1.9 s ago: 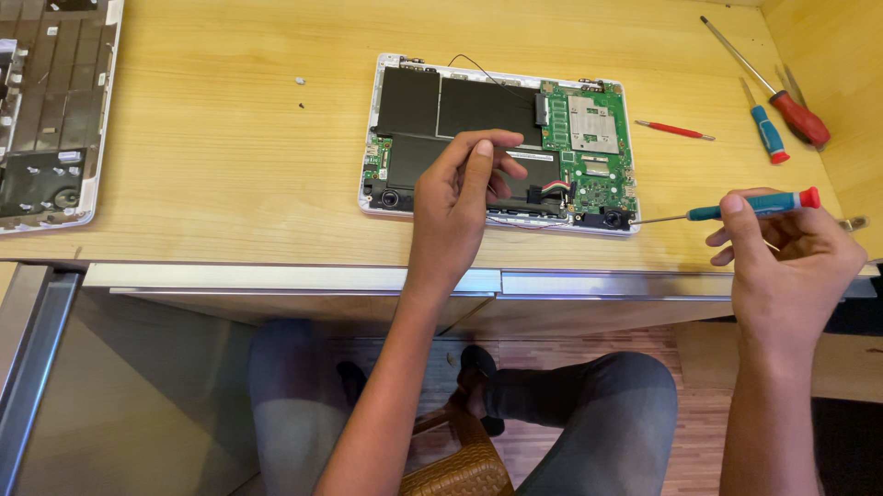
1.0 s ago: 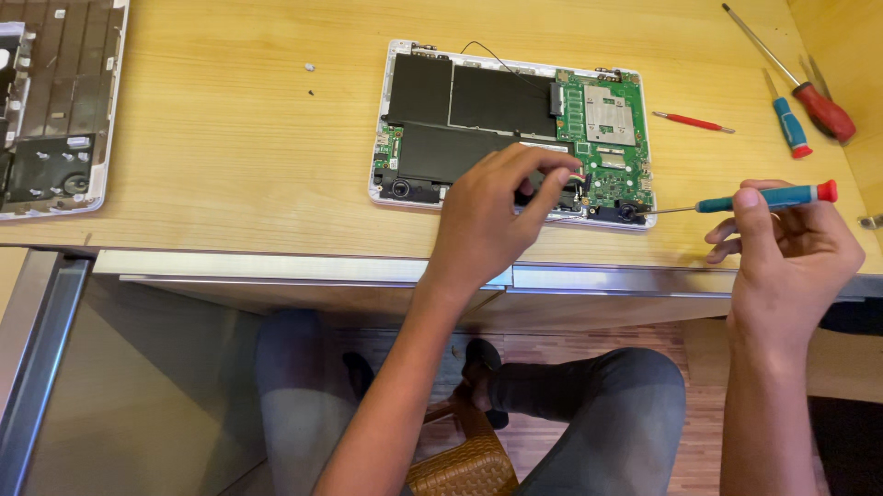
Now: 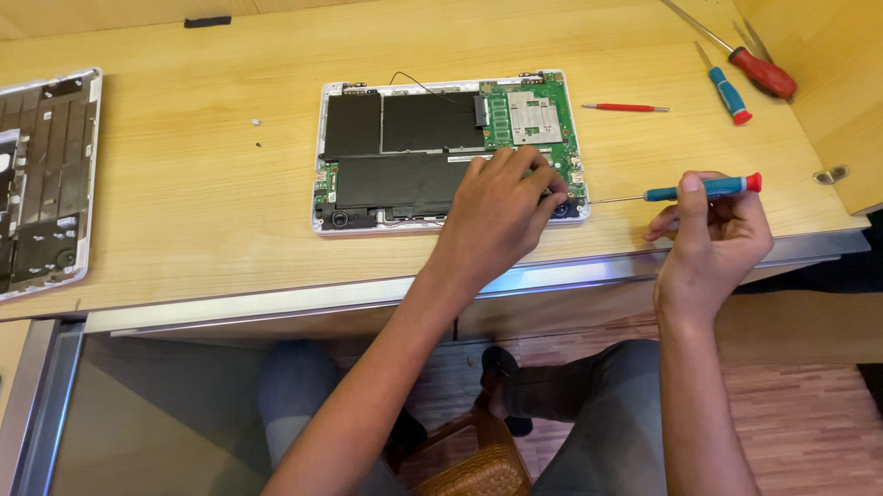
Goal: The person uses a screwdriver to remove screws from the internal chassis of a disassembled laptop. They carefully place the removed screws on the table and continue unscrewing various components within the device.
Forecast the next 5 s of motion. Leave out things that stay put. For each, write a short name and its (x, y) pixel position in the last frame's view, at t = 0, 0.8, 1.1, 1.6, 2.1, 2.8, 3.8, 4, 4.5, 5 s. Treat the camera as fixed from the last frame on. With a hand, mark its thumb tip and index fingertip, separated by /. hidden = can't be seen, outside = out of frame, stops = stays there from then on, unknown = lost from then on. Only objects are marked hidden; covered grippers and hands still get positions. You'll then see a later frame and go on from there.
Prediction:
teal precision screwdriver with red cap: (697, 190) (686, 195) (686, 197) (690, 187) (615, 167) (622, 165) (627, 166) stops
left hand: (561, 196)/(554, 194) (558, 201)/(550, 192) (560, 200)/(549, 191) (490, 131)/(506, 143) (483, 130)/(500, 144) (494, 139)/(512, 147) (496, 143)/(516, 148) stops
right hand: (693, 174)/(689, 186) (678, 185)/(675, 187) (678, 185)/(673, 188) (688, 179)/(683, 176) (612, 160)/(609, 154) (617, 157)/(611, 156) (622, 158)/(616, 154) (621, 161)/(616, 158) (622, 161)/(617, 158) (614, 159)/(616, 165)

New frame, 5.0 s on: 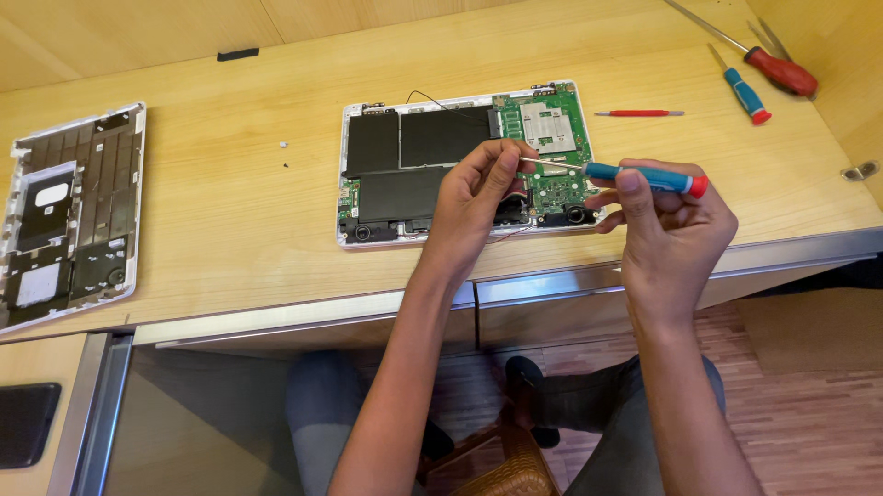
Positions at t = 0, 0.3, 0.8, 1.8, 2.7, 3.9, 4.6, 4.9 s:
teal precision screwdriver with red cap: (640, 176) (637, 175) (710, 192) (767, 217) (753, 211) (749, 213) (759, 212) (750, 213)
left hand: (513, 154)/(531, 159) (494, 143)/(524, 153) (484, 143)/(516, 138) (496, 151)/(517, 142) stops
right hand: (626, 165)/(628, 170) (627, 164)/(629, 167) (700, 171)/(703, 188) (744, 197)/(753, 216) (731, 193)/(742, 213) (730, 195)/(736, 213) (739, 193)/(750, 210) (730, 194)/(738, 214)

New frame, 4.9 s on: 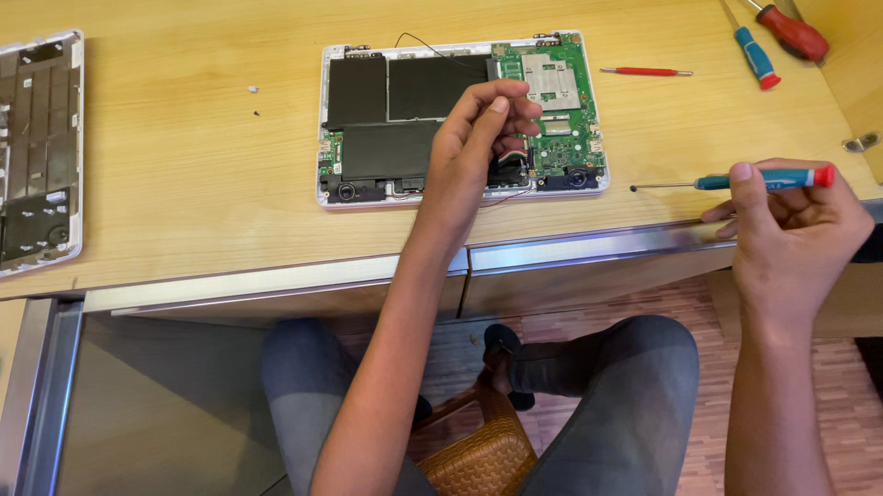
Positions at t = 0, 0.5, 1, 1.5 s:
teal precision screwdriver with red cap: (759, 179) (778, 175) (767, 116) (777, 110)
left hand: (501, 102)/(526, 93) (514, 110)/(536, 99) (618, 176)/(622, 172) (643, 176)/(639, 174)
right hand: (740, 159)/(746, 180) (766, 155)/(772, 170) (766, 91)/(767, 116) (781, 91)/(772, 111)

